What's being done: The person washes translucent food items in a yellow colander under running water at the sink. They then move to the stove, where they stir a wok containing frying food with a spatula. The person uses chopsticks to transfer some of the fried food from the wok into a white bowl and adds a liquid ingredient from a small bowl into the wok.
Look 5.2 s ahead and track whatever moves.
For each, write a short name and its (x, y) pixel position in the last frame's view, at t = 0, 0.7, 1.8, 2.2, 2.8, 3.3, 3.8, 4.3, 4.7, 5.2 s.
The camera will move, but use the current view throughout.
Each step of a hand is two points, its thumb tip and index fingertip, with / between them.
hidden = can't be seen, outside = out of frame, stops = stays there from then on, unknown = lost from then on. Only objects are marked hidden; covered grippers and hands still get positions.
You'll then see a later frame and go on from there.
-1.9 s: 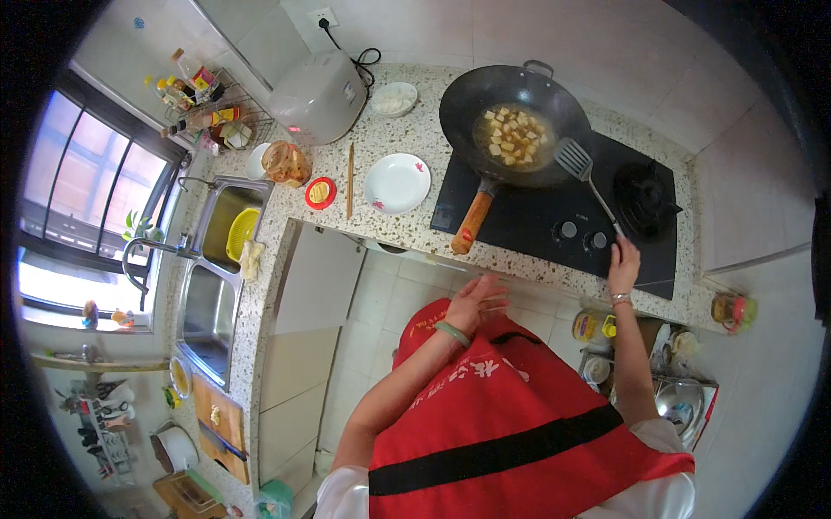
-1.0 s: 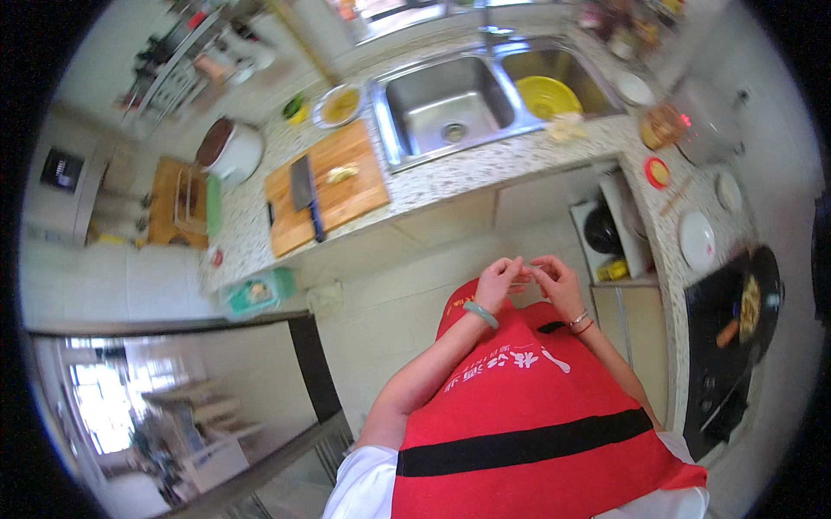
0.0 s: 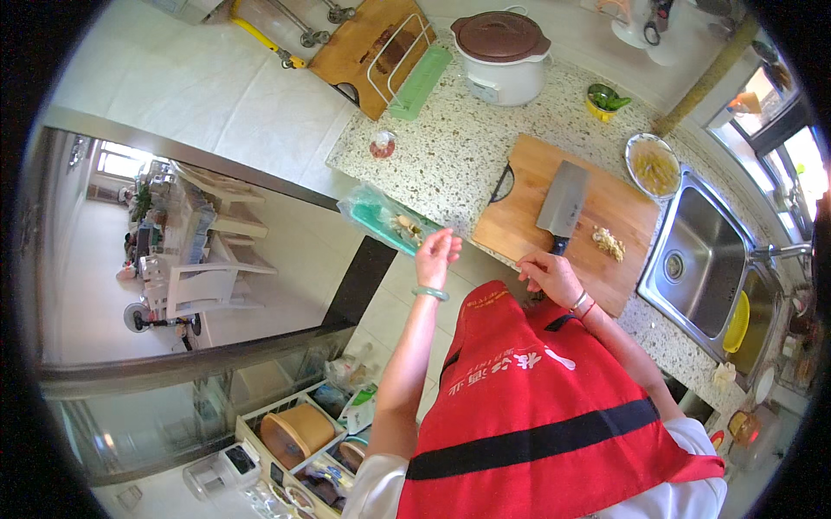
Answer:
small bottle with red contents: (382, 144) (388, 152) (502, 297) (534, 267) hidden hidden hidden hidden hidden hidden
beige cabinet door with metal edge: hidden (506, 287) (541, 337) (534, 334) (533, 331) (529, 331) (509, 283) (528, 270) stops
left hand: (447, 236)/(449, 229) (393, 156)/(385, 144) (502, 295)/(500, 289) (535, 265)/(535, 259) (583, 220)/(584, 224) (511, 299)/(513, 296) (416, 329)/(416, 326) (441, 269)/(439, 267) (470, 266)/(466, 262) (505, 343)/(506, 333)
right hand: (525, 265)/(521, 267) (510, 276)/(517, 267) (498, 401)/(517, 399) (498, 402)/(515, 403) (496, 408)/(511, 406) (487, 399)/(504, 396) (431, 322)/(446, 307) (457, 368)/(462, 360) (457, 374)/(463, 368) (474, 442)/(478, 433)

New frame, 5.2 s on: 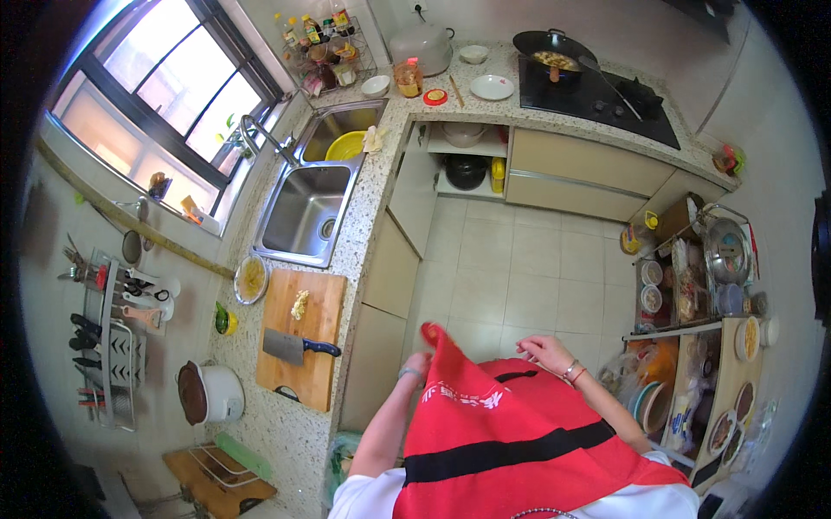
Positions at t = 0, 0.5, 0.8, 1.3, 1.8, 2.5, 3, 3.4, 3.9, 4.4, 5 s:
yellow plastic colander: (347, 147) (347, 147) (347, 147) (347, 147) (350, 153) (320, 142) (318, 222) (302, 209) stops
white bowl with deer pattern: (251, 279) (251, 279) (251, 279) (251, 279) (251, 279) (251, 279) (251, 279) (251, 280) (250, 250) (318, 220) (315, 213)
translucent food slices: (252, 279) (252, 279) (252, 279) (252, 279) (252, 279) (252, 279) (252, 279) (250, 277) (245, 245) (298, 209) (277, 192)
left hand: (434, 358)/(429, 360) (450, 304)/(449, 300) (423, 271)/(426, 273) (376, 232)/(376, 231) (349, 215)/(352, 215) (328, 236)/(331, 239) (276, 301)/(278, 315) (275, 307)/(271, 313) (273, 281)/(267, 283) (330, 242)/(329, 243) (313, 225)/(323, 241)
right hand: (524, 344)/(518, 345) (508, 284)/(501, 282) (447, 219)/(445, 211) (382, 161)/(379, 146) (366, 154)/(372, 159) (358, 144)/(362, 148) (351, 217)/(355, 221) (347, 205)/(354, 208) (279, 220)/(283, 228) (342, 207)/(347, 214) (346, 205)/(353, 215)

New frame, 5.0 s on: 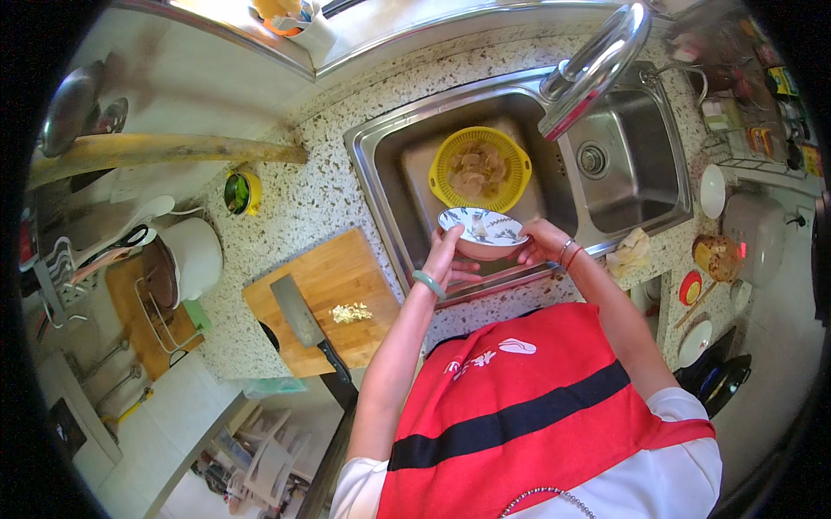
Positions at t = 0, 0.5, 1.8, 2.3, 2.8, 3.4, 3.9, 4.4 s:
white bowl with deer pattern: (483, 232) (504, 186) (463, 200) (460, 203) (472, 210) (461, 180) (372, 185) (323, 196)
left hand: (464, 228)/(451, 226) (466, 200)/(466, 184) (429, 205)/(422, 192) (434, 201)/(422, 188) (440, 205)/(435, 195) (444, 212)/(451, 174) (364, 218)/(344, 214) (310, 224)/(305, 221)
right hand: (519, 231)/(510, 241) (605, 79)/(596, 97) (463, 244)/(444, 226) (486, 235)/(472, 212) (480, 224)/(470, 199) (500, 178)/(482, 175) (511, 184)/(511, 182) (508, 194)/(508, 190)

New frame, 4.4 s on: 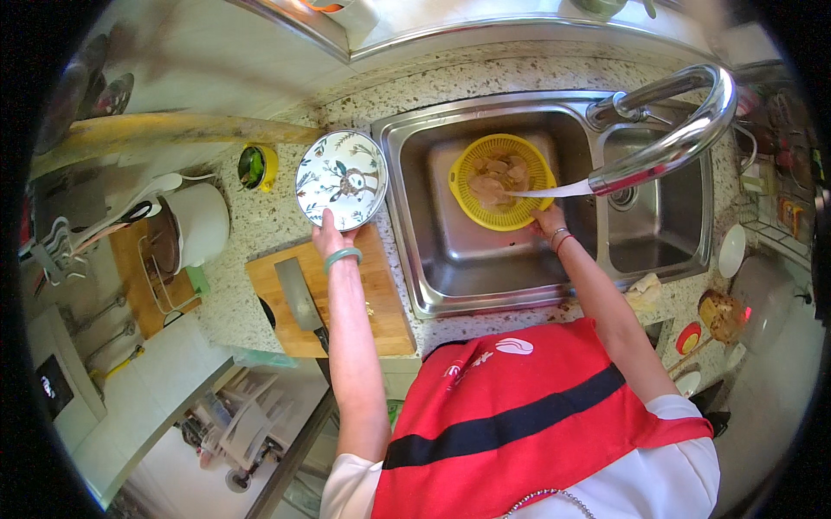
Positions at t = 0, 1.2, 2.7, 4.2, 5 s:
yellow plastic colander: (503, 182) (516, 223) (533, 219) stops
translucent food slices: (499, 179) (501, 225) (502, 220) (505, 218) (516, 207)
left hand: (324, 208)/(319, 203) (493, 245)/(475, 213) (500, 246)/(481, 199) stops
right hand: (530, 206)/(530, 202) (528, 214)/(538, 192) (499, 230)/(499, 192) (516, 227)/(507, 209) (519, 198)/(523, 173)

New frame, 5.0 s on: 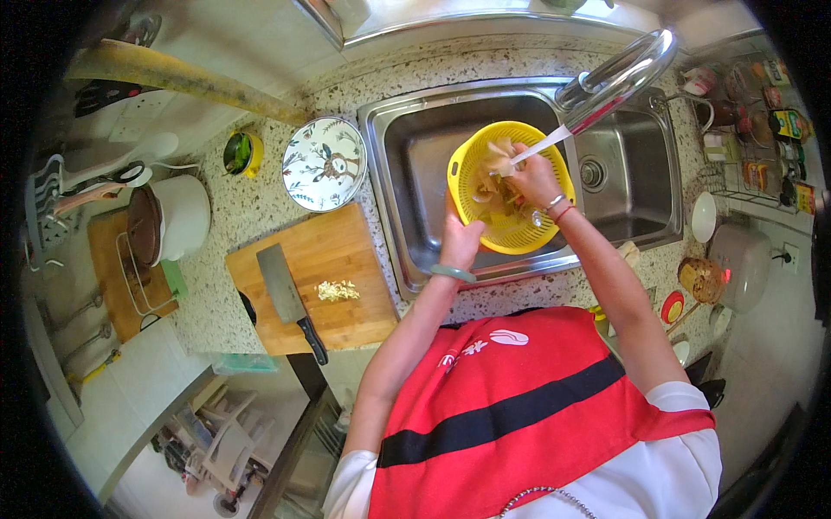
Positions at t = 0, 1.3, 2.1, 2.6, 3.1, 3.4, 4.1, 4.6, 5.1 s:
translucent food slices: (497, 179) (485, 192) (489, 190) (496, 187) (484, 191) (487, 192) (502, 193) (502, 193) (495, 186)
left hand: (482, 226)/(461, 178) (478, 223)/(454, 177) (486, 222)/(470, 181) (484, 218)/(464, 178) (479, 220)/(458, 179) (489, 223)/(460, 175) (501, 230)/(471, 180) (490, 226)/(468, 180) (491, 227)/(460, 180)
right hand: (498, 176)/(500, 153) (481, 192)/(485, 174) (492, 196)/(495, 157) (512, 179)/(507, 146) (513, 206)/(508, 192) (498, 202)/(493, 166) (512, 225)/(508, 214) (477, 196)/(480, 189) (507, 194)/(497, 158)

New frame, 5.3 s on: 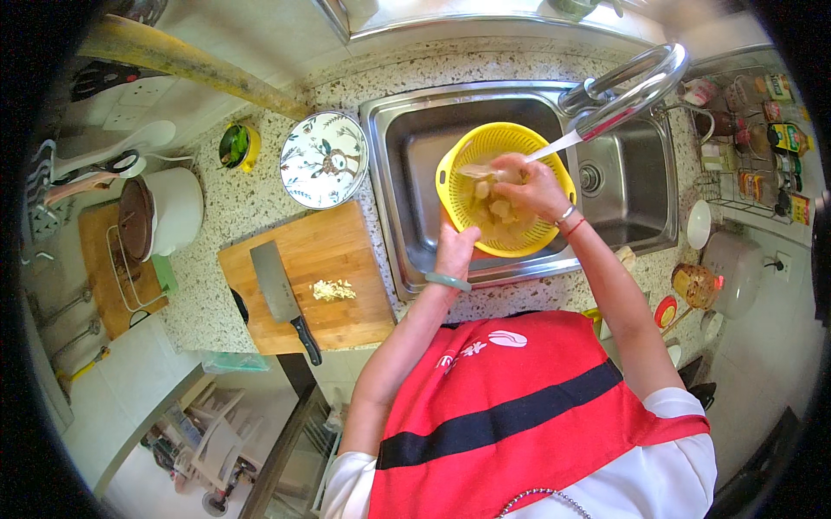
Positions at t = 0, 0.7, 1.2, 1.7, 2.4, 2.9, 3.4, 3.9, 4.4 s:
yellow plastic colander: (506, 189) (502, 183) (492, 178) (495, 168) (480, 169) (496, 173) (521, 184) (494, 165) (500, 183)
translucent food slices: (497, 199) (488, 188) (482, 186) (482, 168) (469, 170) (482, 179) (515, 176) (486, 171) (496, 189)
left hand: (478, 229)/(462, 191) (479, 225)/(459, 185) (474, 220)/(454, 182) (477, 211)/(449, 173) (467, 215)/(427, 167) (481, 221)/(446, 183) (491, 221)/(473, 184) (480, 208)/(454, 177) (479, 213)/(457, 186)
right hand: (498, 181)/(499, 156) (514, 200)/(514, 172) (513, 221)/(501, 216) (504, 206)/(496, 199) (520, 137)/(498, 139) (514, 186)/(505, 184) (493, 199)/(490, 189) (633, 113)/(633, 106) (548, 185)/(551, 183)

